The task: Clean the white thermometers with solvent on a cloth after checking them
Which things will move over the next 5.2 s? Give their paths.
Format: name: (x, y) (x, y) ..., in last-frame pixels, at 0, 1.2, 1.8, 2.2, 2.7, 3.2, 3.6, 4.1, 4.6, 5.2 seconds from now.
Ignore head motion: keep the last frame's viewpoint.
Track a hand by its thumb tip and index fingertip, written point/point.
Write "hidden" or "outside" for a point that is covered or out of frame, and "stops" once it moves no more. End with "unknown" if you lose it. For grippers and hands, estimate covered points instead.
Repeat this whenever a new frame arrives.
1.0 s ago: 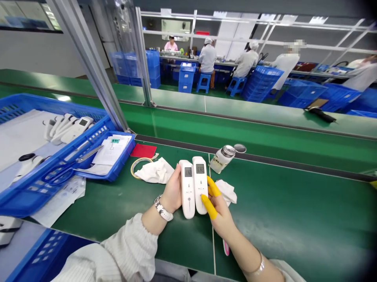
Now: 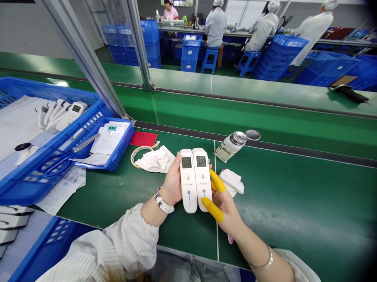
white infrared thermometer: (188, 180) (188, 181) (192, 177) (191, 179) (195, 179) (199, 176) (190, 173) (191, 175) (194, 178) (198, 177)
white infrared thermometer: (203, 179) (203, 180) (201, 176) (203, 178) (204, 179) (208, 177) (198, 173) (199, 175) (203, 179) (207, 182)
small white cleaning cloth: (232, 182) (232, 182) (232, 182) (232, 182) (232, 182) (232, 182) (234, 173) (246, 140) (243, 142) (216, 175)
left hand: (180, 152)/(205, 156) (181, 153)/(204, 156) (189, 157)/(196, 160) (187, 156)/(198, 161) (202, 166)/(198, 161) (216, 186)/(210, 173) (204, 170)/(202, 170) (205, 171)/(201, 171) (211, 178)/(206, 172) (214, 183)/(211, 171)
right hand: (204, 197)/(206, 169) (209, 193)/(207, 171) (196, 200)/(200, 175) (207, 188)/(208, 167) (197, 197)/(200, 174) (206, 198)/(204, 181) (238, 175)/(237, 171) (248, 146)/(246, 135) (246, 151)/(239, 140) (217, 177)/(205, 166)

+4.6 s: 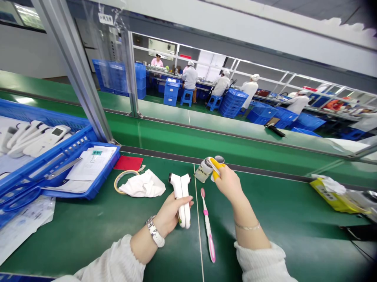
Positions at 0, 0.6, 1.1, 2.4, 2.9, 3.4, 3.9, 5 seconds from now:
white infrared thermometer: (178, 198) (182, 197) (184, 198) stops
white infrared thermometer: (186, 198) (189, 200) (192, 202) stops
small white cleaning cloth: (214, 164) (196, 193) (204, 193) (205, 198) (204, 206) (205, 201) (204, 207) (206, 203)
left hand: (192, 196)/(188, 192) (195, 200)/(193, 190) (197, 207)/(195, 194) (197, 209)/(194, 196) stops
right hand: (217, 172)/(212, 163) (198, 196)/(187, 186) (206, 199)/(196, 188) (205, 204)/(195, 195) (205, 208)/(194, 200) (205, 205)/(195, 198) (204, 208)/(195, 204) (204, 206)/(199, 206)

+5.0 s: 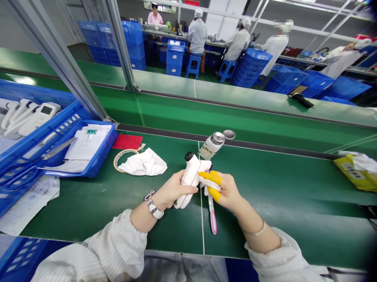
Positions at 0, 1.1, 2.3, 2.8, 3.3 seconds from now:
small white cleaning cloth: (209, 183) (209, 181) (217, 179) (213, 182) (228, 172)
right hand: (208, 185)/(202, 185) (207, 183)/(201, 183) (215, 180)/(209, 173) (210, 181)/(203, 174) (229, 172)/(223, 169)

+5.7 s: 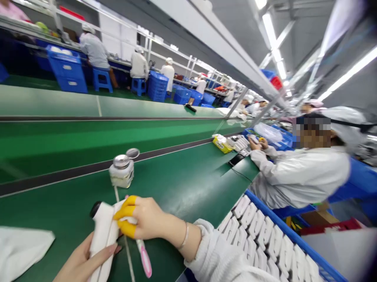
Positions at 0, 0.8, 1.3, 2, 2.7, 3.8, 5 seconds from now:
white infrared thermometer: hidden (103, 234) (104, 234) (104, 234) (95, 232) (91, 229) (92, 229)
white infrared thermometer: hidden (113, 238) (114, 237) (113, 238) (107, 229) (106, 226) (106, 225)
small white cleaning cloth: (127, 222) (116, 219) (118, 220) (118, 221) (135, 194) stops
pink and white toothbrush: (143, 252) (143, 252) (143, 252) (143, 252) (143, 252) (133, 216) (134, 216)
right hand: (121, 224)/(116, 217) (124, 215)/(121, 213) (125, 217)/(121, 215) (124, 218)/(120, 216) (132, 215)/(133, 203) (131, 227)/(111, 225) (130, 227)/(111, 225)

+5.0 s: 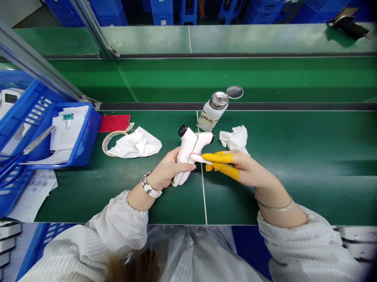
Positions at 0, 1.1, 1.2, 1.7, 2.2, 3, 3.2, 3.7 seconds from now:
white infrared thermometer: (194, 155) (194, 156) (193, 156) (193, 156) (192, 154) (198, 144) (202, 147) (197, 160)
small white cleaning cloth: (234, 139) (234, 139) (234, 139) (234, 139) (234, 139) (195, 164) (200, 157) (206, 155)
pink and white toothbrush: (214, 160) (216, 155) (214, 160) (216, 157) (216, 172) hidden hidden hidden
right hand: (216, 167)/(201, 157) (215, 158)/(203, 151) (215, 161)/(202, 154) (217, 158)/(205, 151) (218, 177)/(207, 178) (201, 158)/(201, 156) (202, 156)/(204, 154) (207, 153)/(212, 152)

